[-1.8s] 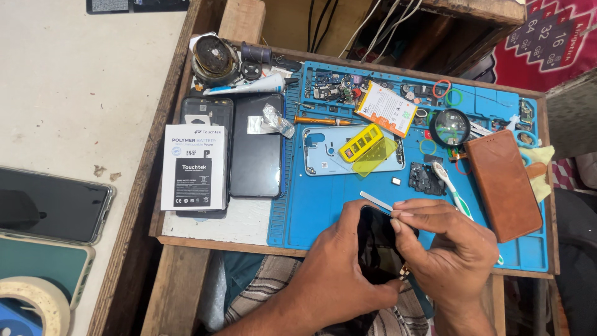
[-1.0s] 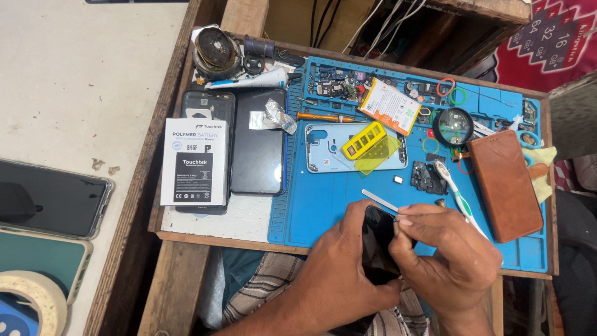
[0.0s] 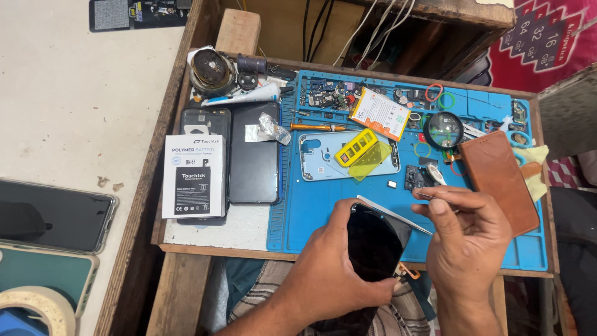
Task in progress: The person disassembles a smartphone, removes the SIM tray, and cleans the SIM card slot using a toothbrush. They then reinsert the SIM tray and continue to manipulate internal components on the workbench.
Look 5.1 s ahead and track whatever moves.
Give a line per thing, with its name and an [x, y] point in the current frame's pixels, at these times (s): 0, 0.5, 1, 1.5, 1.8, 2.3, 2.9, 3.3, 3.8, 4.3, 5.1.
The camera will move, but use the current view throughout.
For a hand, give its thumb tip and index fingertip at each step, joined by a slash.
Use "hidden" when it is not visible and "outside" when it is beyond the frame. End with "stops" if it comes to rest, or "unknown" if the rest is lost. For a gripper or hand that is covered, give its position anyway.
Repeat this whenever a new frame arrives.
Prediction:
black smartphone with back cover removed: [374, 246] [374, 250] [375, 254] [374, 254] [356, 242] [330, 224] stops
thin metal pin: [414, 191] [426, 212] [420, 213] [421, 213] [408, 211] [369, 217] [349, 199] [346, 199] stops
left hand: [395, 284]/[365, 202] [390, 291]/[367, 212] [394, 299]/[368, 212] [391, 298]/[366, 214] [369, 277]/[351, 204] [331, 258]/[320, 198] stops
right hand: [435, 202]/[441, 198] [437, 214]/[450, 205] [428, 220]/[434, 212] [426, 220]/[433, 212] [414, 223]/[421, 212] [373, 222]/[373, 214] [352, 202]/[355, 199] stops

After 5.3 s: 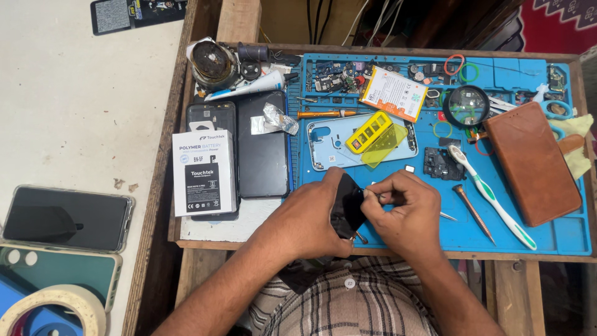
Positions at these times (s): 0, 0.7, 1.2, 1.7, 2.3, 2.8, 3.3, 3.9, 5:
black smartphone with back cover removed: [345, 214] [345, 214] [344, 215] [347, 216] [366, 234] [364, 235] [364, 239] [366, 237] [362, 235]
thin metal pin: [362, 189] [365, 185] [362, 188] [376, 187] [409, 203] [404, 204] [391, 209] [387, 208] [389, 202]
left hand: [346, 247]/[336, 189] [350, 249]/[341, 184] [349, 248]/[341, 187] [356, 249]/[348, 180] [384, 280]/[366, 197] [381, 283]/[366, 194] [376, 277]/[363, 201] [374, 276]/[362, 207] [381, 275]/[360, 195]
right hand: [368, 193]/[373, 191] [367, 190]/[370, 185] [366, 192]/[371, 188] [378, 194]/[381, 191] [406, 208]/[412, 200] [405, 210]/[408, 202] [389, 211]/[396, 204] [386, 209]/[393, 203] [391, 204]/[396, 196]

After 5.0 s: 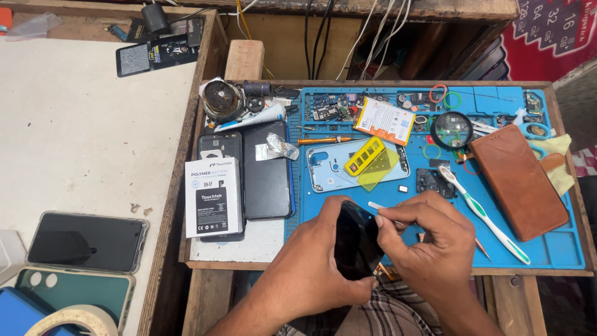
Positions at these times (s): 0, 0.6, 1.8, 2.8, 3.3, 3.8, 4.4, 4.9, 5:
black smartphone with back cover removed: [355, 246] [356, 247] [334, 238] [368, 276] [371, 281] [372, 281] [374, 280] [369, 279] [368, 280]
white and green toothbrush: [479, 210] [479, 210] [479, 210] [462, 230] [447, 232] [480, 233] [465, 237] [447, 247] [450, 248]
left hand: [373, 283]/[353, 211] [372, 280]/[353, 210] [353, 274]/[335, 204] [370, 327]/[365, 241] [368, 333]/[369, 249] [369, 334]/[370, 250] [368, 335]/[369, 242] [363, 328]/[371, 239] [362, 328]/[372, 238]
right hand: [382, 219]/[385, 212] [378, 221]/[383, 215] [388, 211]/[387, 200] [449, 233]/[444, 219] [455, 242]/[433, 230] [474, 242]/[464, 228] [455, 240]/[454, 226] [438, 255]/[432, 239] [438, 256]/[431, 238]

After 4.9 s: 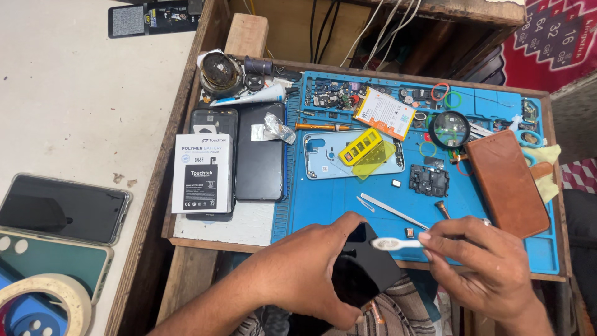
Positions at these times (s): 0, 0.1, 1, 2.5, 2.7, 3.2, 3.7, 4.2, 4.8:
black smartphone with back cover removed: [361, 271] [360, 271] [397, 257] [390, 256] [389, 257] [324, 250] [281, 244] [277, 246] [273, 248]
white and green toothbrush: [438, 244] [442, 245] [464, 231] [458, 233] [458, 234] [476, 213] [440, 203] [451, 206] [463, 203]
left hand: [352, 319]/[365, 231] [351, 319]/[366, 230] [421, 304]/[395, 224] [401, 296]/[385, 217] [398, 295]/[384, 220] [319, 286]/[360, 210] [238, 266]/[334, 201] [197, 287]/[302, 219] [208, 257]/[316, 199]
right hand: [428, 251]/[425, 235] [428, 252]/[424, 235] [414, 228]/[410, 223] [416, 232]/[410, 226] [414, 232]/[409, 226] [438, 210]/[440, 185] [427, 206]/[432, 191] [438, 205]/[448, 197] [441, 213]/[446, 204]

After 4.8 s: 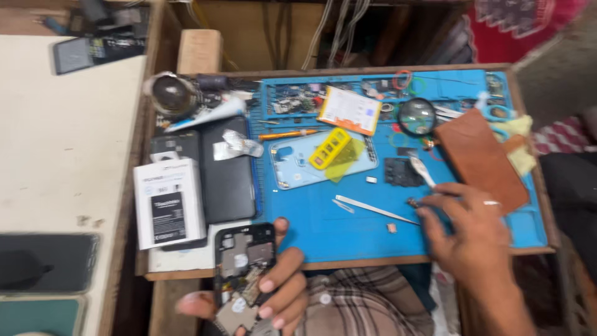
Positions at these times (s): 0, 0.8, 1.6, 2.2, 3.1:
black smartphone with back cover removed: [244, 283] [283, 283] [311, 276] [322, 216] [327, 221]
small square phone component: [392, 228] [418, 225] [417, 221] [382, 205] hidden
left hand: [175, 305]/[285, 222] [260, 262]/[322, 239] [292, 246]/[334, 244] [324, 209]/[310, 182] [333, 214]/[334, 206]
right hand: [421, 212]/[425, 203] [423, 229]/[413, 215] [435, 226]/[408, 218] [385, 195]/[367, 191] [350, 207]/[351, 200]

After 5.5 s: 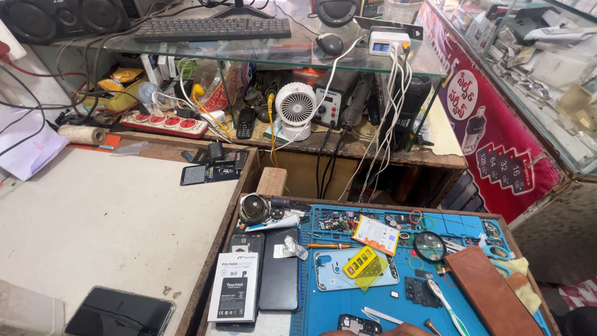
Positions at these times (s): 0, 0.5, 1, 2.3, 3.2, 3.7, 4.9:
right hand: outside/[376, 334] outside outside outside/[393, 323] [397, 335]/[398, 323] [396, 334]/[396, 322] [394, 335]/[393, 327]

